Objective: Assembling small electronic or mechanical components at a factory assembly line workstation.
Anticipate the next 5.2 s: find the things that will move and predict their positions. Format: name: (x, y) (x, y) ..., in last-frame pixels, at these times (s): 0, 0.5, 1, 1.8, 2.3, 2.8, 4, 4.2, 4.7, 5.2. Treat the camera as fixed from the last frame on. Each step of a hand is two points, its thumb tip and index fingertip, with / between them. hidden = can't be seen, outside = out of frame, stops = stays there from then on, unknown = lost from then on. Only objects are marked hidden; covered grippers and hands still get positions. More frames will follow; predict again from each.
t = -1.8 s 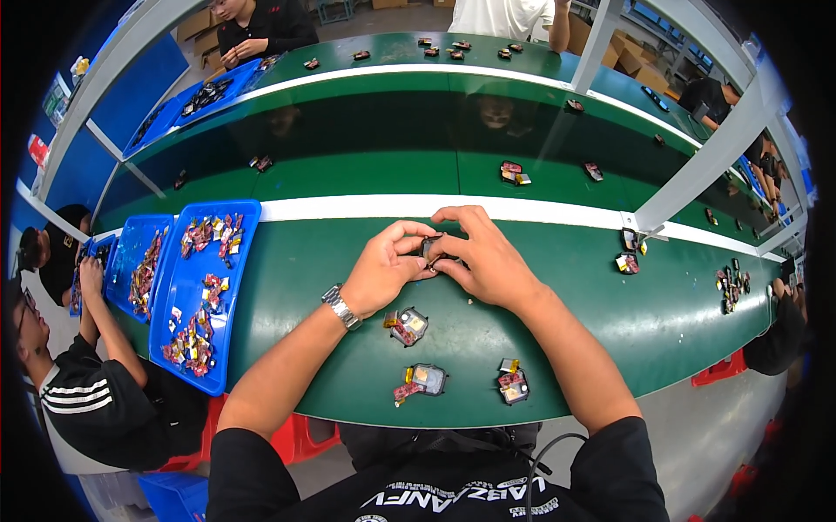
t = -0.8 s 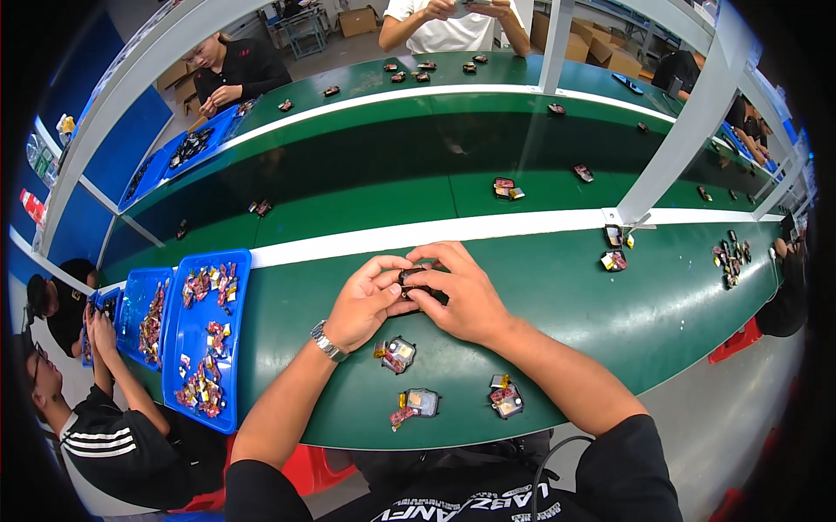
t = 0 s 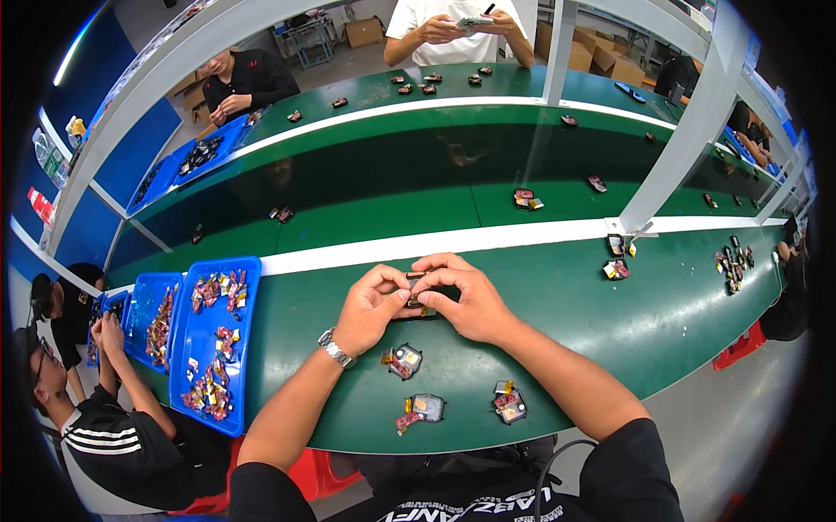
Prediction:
black watch casing with red circuit board: (417, 291) (418, 290) (415, 290) (412, 286) (415, 283) (417, 284) (422, 298) (421, 283) (437, 156) (476, 190)
black watch casing with red circuit board: (281, 214) (281, 214) (281, 214) (281, 214) (281, 214) (281, 214) (281, 214) (281, 214) (281, 214) (327, 268)
left hand: (405, 291)/(406, 284) (404, 289)/(406, 274) (402, 291)/(402, 273) (397, 291)/(400, 271) (402, 288)/(408, 270) (407, 286)/(412, 267) (412, 288)/(415, 276) (402, 277)/(404, 261) (397, 271)/(404, 265) (361, 251)/(378, 256)
right hand: (425, 299)/(419, 293) (426, 298)/(418, 291) (421, 304)/(410, 292) (422, 301)/(413, 290) (422, 298)/(413, 287) (425, 293)/(420, 282) (420, 288)/(421, 279) (422, 267)/(425, 258) (414, 181)/(425, 168) (403, 255)/(391, 214)

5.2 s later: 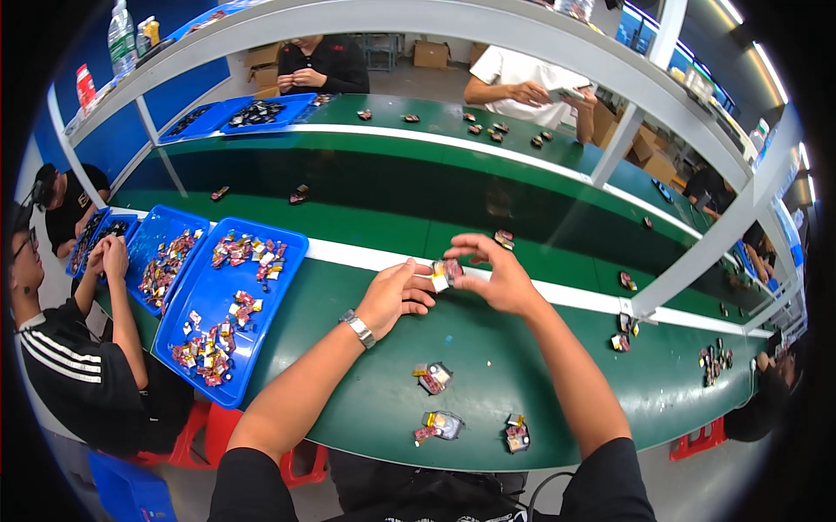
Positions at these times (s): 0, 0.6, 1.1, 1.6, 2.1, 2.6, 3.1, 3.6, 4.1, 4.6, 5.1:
black watch casing with red circuit board: (447, 274) (471, 315) (472, 313) (472, 317) (467, 318) (462, 318) (457, 316) (450, 314) (446, 313) (444, 314) (436, 319)
left hand: (415, 266)/(427, 275) (451, 307)/(463, 297) (451, 310)/(463, 298) (452, 314)/(462, 300) (449, 311)/(462, 301) (449, 315)/(462, 303) (450, 313)/(461, 302) (450, 306)/(461, 296) (449, 308)/(460, 298) (451, 309)/(461, 298) (443, 307)/(451, 300)
right hand: (454, 281)/(454, 241) (471, 322)/(471, 311) (468, 324)/(468, 317) (466, 327)/(468, 323) (463, 325)/(462, 317) (465, 328)/(463, 317) (464, 329)/(460, 317) (468, 323)/(468, 311) (465, 322)/(465, 310) (465, 320)/(466, 310) (463, 316)/(466, 304)

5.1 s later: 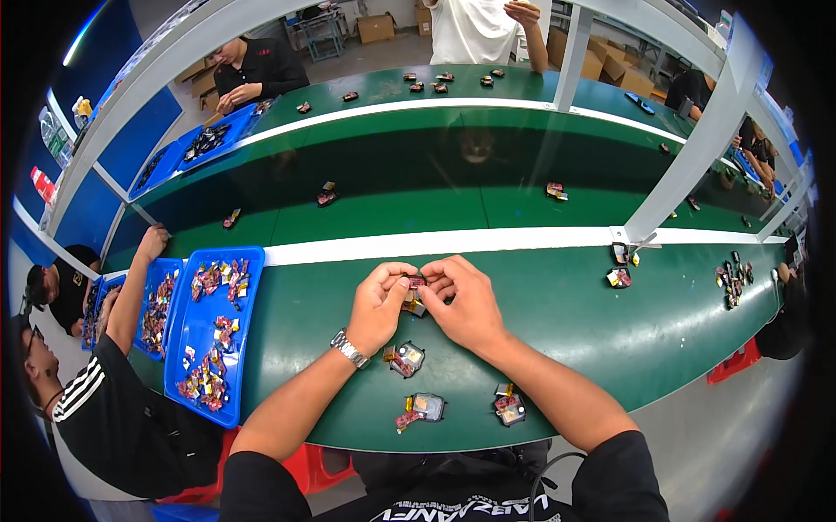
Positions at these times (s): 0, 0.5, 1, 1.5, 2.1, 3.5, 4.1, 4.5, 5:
black watch casing with red circuit board: (414, 292) (420, 292) (430, 210) (468, 195) stops
black watch casing with red circuit board: (327, 194) (327, 194) (327, 194) (332, 198) (367, 307) (411, 286) (413, 287) (417, 285) (420, 288)
left hand: (406, 281)/(414, 272) (414, 288)/(423, 273) (384, 258)/(383, 238) (378, 253)/(380, 250) (409, 267)/(433, 275) (412, 290)/(418, 263) (415, 289)/(423, 269) stops
right hand: (426, 287)/(426, 273) (430, 286)/(433, 275) (433, 198)/(438, 194) (354, 202)/(379, 176) (441, 302)/(415, 245) (435, 302)/(425, 281) (434, 301)/(435, 292) stops

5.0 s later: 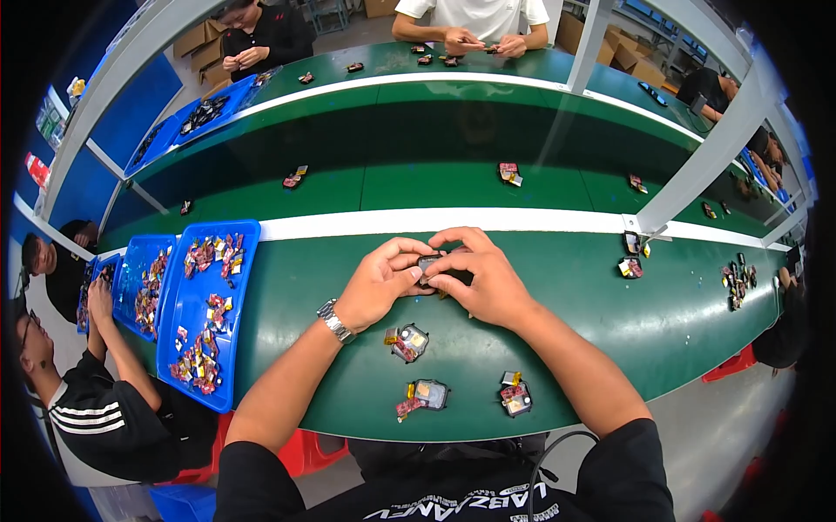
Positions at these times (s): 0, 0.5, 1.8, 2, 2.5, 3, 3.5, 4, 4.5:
left hand: (420, 270)/(429, 250) (417, 270)/(425, 252) (409, 269)/(412, 256) (415, 270)/(412, 262) (410, 269)/(416, 252) (406, 265)/(412, 253) (406, 266)/(411, 255) (405, 266)/(409, 255) (408, 261)/(416, 248)
right hand: (437, 281)/(436, 275) (436, 279)/(434, 274) (429, 277)/(422, 267) (429, 277)/(423, 267) (429, 278)/(424, 271) (425, 281)/(419, 268) (429, 281)/(423, 270) (429, 282)/(420, 268) (430, 274)/(426, 262)

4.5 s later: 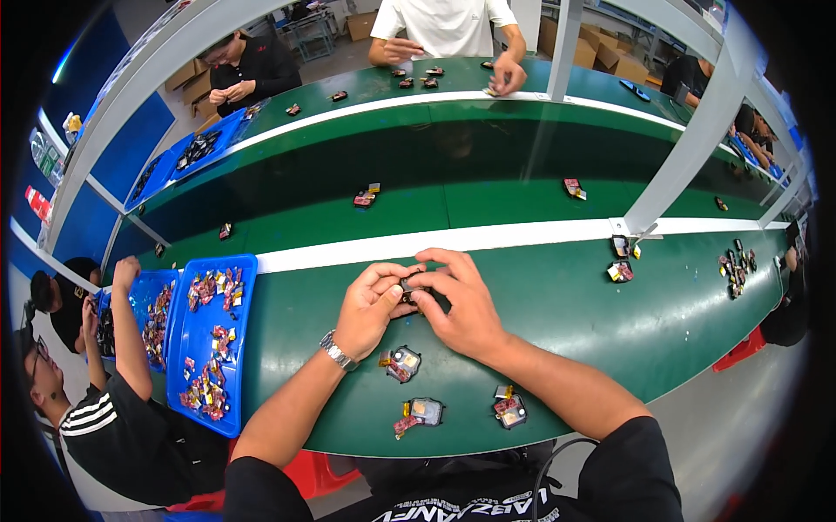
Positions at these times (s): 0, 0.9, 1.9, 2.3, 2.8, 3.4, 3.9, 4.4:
black watch casing with red circuit board: (410, 290) (412, 287) (457, 202) (494, 190) stops
black watch casing with red circuit board: (367, 196) (367, 196) (367, 196) (359, 210) (364, 238) (358, 355) (354, 309) (382, 306)
left hand: (399, 285)/(406, 271) (408, 283)/(413, 272) (441, 434)/(458, 444) outside unknown
right hand: (420, 296)/(414, 285) (423, 292)/(419, 280) (464, 188)/(463, 184) (412, 201)/(432, 181) (427, 217)/(441, 197) (438, 302)/(423, 262) (434, 291)/(422, 278) (436, 303)/(430, 292)

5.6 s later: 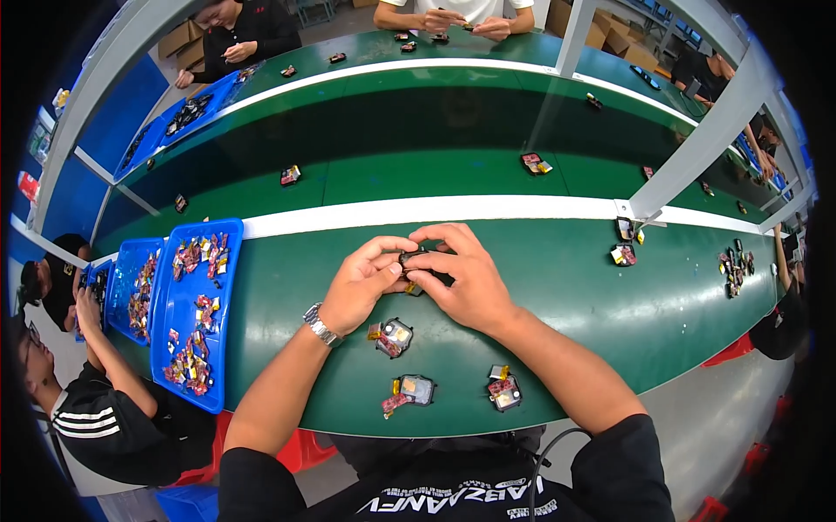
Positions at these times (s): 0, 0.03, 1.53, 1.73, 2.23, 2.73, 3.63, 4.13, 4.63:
black watch casing with red circuit board: (414, 266) (414, 265) (412, 265) (407, 262) (409, 266) (409, 261) (409, 265) (409, 269) (442, 182)
left hand: (397, 263)/(412, 244) (398, 263)/(412, 245) (399, 265)/(409, 246) (397, 264)/(405, 245) (393, 265)/(405, 247) (396, 255)/(406, 235) (400, 256)/(410, 242) (406, 258)/(413, 247) (382, 238)/(382, 218)
right hand: (417, 274)/(412, 263) (418, 274)/(413, 263) (415, 275)/(406, 263) (413, 279)/(402, 264) (414, 276)/(408, 265) (420, 265)/(411, 251) (420, 263)/(416, 251) (420, 260)/(418, 244) (445, 173)/(450, 169)

